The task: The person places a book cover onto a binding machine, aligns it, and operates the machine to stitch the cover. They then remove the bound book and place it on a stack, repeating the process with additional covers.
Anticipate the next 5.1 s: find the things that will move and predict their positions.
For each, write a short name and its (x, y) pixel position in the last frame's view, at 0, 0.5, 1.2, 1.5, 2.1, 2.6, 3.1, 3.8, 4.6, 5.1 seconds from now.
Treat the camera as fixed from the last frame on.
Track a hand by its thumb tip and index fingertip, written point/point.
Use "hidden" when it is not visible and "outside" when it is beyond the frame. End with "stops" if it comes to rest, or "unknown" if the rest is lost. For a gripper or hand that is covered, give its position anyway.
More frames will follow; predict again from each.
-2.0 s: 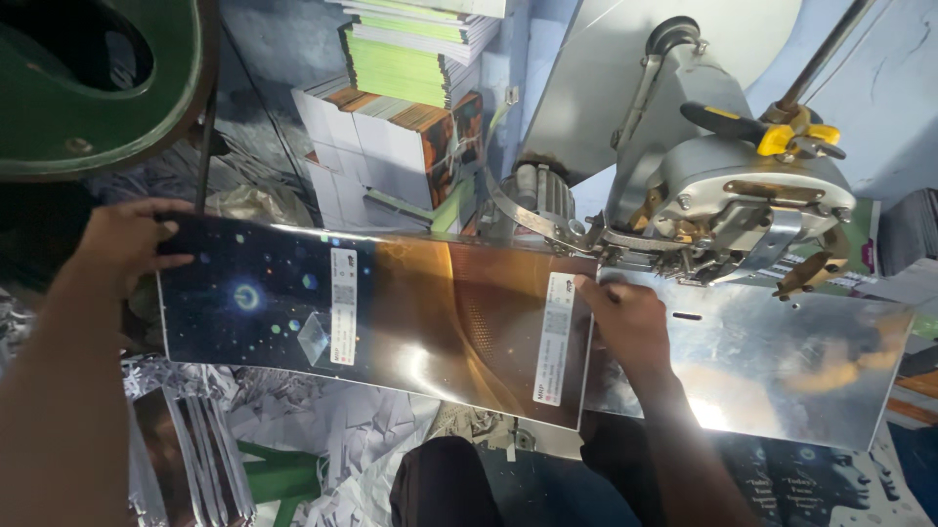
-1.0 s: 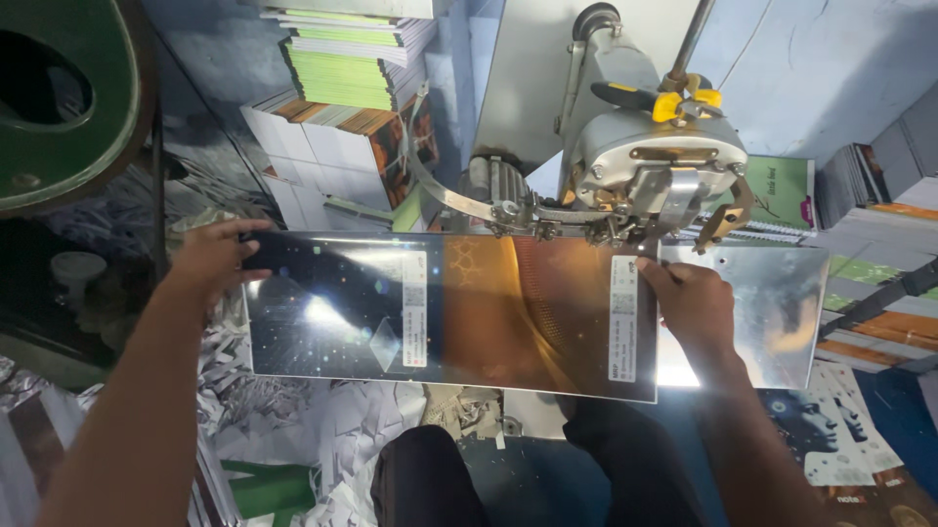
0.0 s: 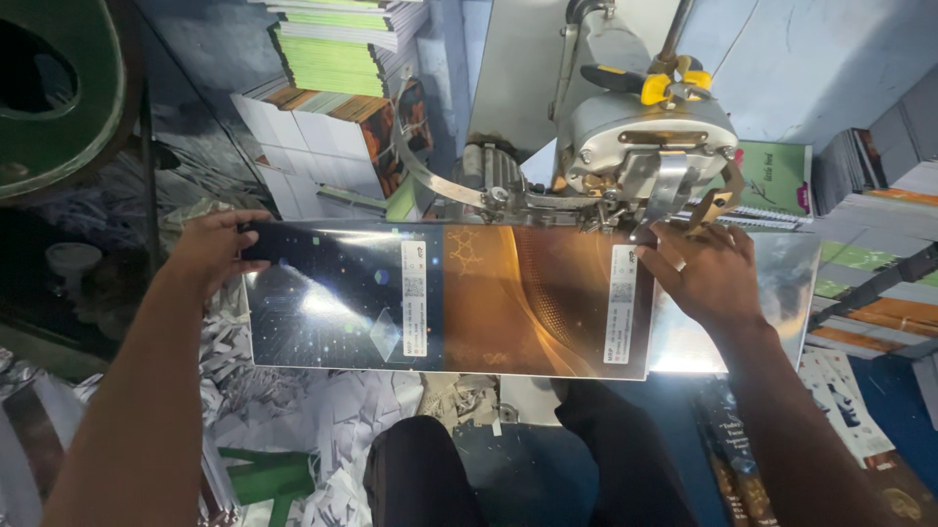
glossy blue and brown double-cover book: (444, 299) (464, 300) (502, 301) (518, 303) (544, 303) (570, 301) (581, 301) (631, 301) (657, 303) (692, 304)
left hand: (255, 236)/(267, 219) (277, 239)/(280, 221) (315, 244)/(310, 222) (327, 246)/(323, 223) (354, 244)/(350, 223) (379, 246)/(369, 229) (385, 248)/(369, 229) (425, 269)/(431, 249) (452, 272)/(455, 250) (484, 273)/(491, 252)
right hand: (642, 258)/(656, 227) (659, 260)/(654, 222) (697, 257)/(696, 224) (713, 256)/(714, 225) (657, 249)/(669, 229) (667, 254)/(679, 227) (675, 253)/(687, 231) (656, 264)/(676, 227) (623, 268)/(633, 225) (651, 270)/(663, 222)

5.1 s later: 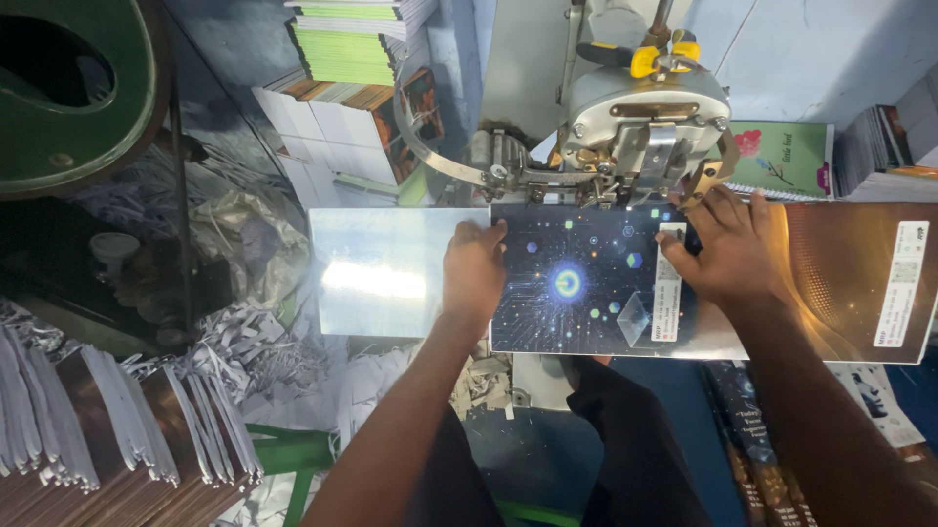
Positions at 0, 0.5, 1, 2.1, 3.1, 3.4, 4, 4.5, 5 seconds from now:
glossy blue and brown double-cover book: (703, 278) (713, 278) (737, 278) (786, 278) (807, 283) (832, 289) outside outside outside
left hand: (497, 246)/(504, 226) (508, 245)/(516, 225) (532, 242)/(541, 224) (571, 267)/(586, 228) (573, 275)/(588, 230) (581, 287)/(577, 230) (575, 292)/(573, 236) (569, 290)/(571, 234) (566, 290)/(568, 232)
right hand: (664, 244)/(677, 197) (675, 245)/(694, 203) (637, 249)/(648, 199) (685, 246)/(697, 197) (796, 256)/(761, 200) (823, 257)/(804, 205) outside outside (887, 495)/(889, 467)

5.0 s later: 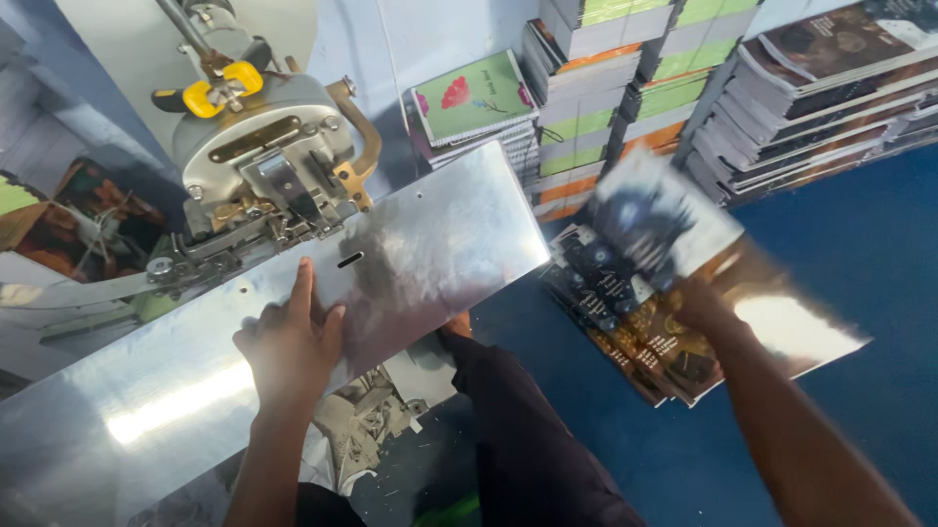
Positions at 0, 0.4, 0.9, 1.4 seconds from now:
glossy blue and brown double-cover book: (711, 271) (654, 296) stops
left hand: (340, 315)/(304, 263) (339, 316)/(302, 266) (325, 316)/(302, 266) (270, 350)/(274, 315)
right hand: (676, 305)/(670, 284) (658, 311)/(659, 287) (629, 223)/(636, 222) (420, 238)/(429, 233)

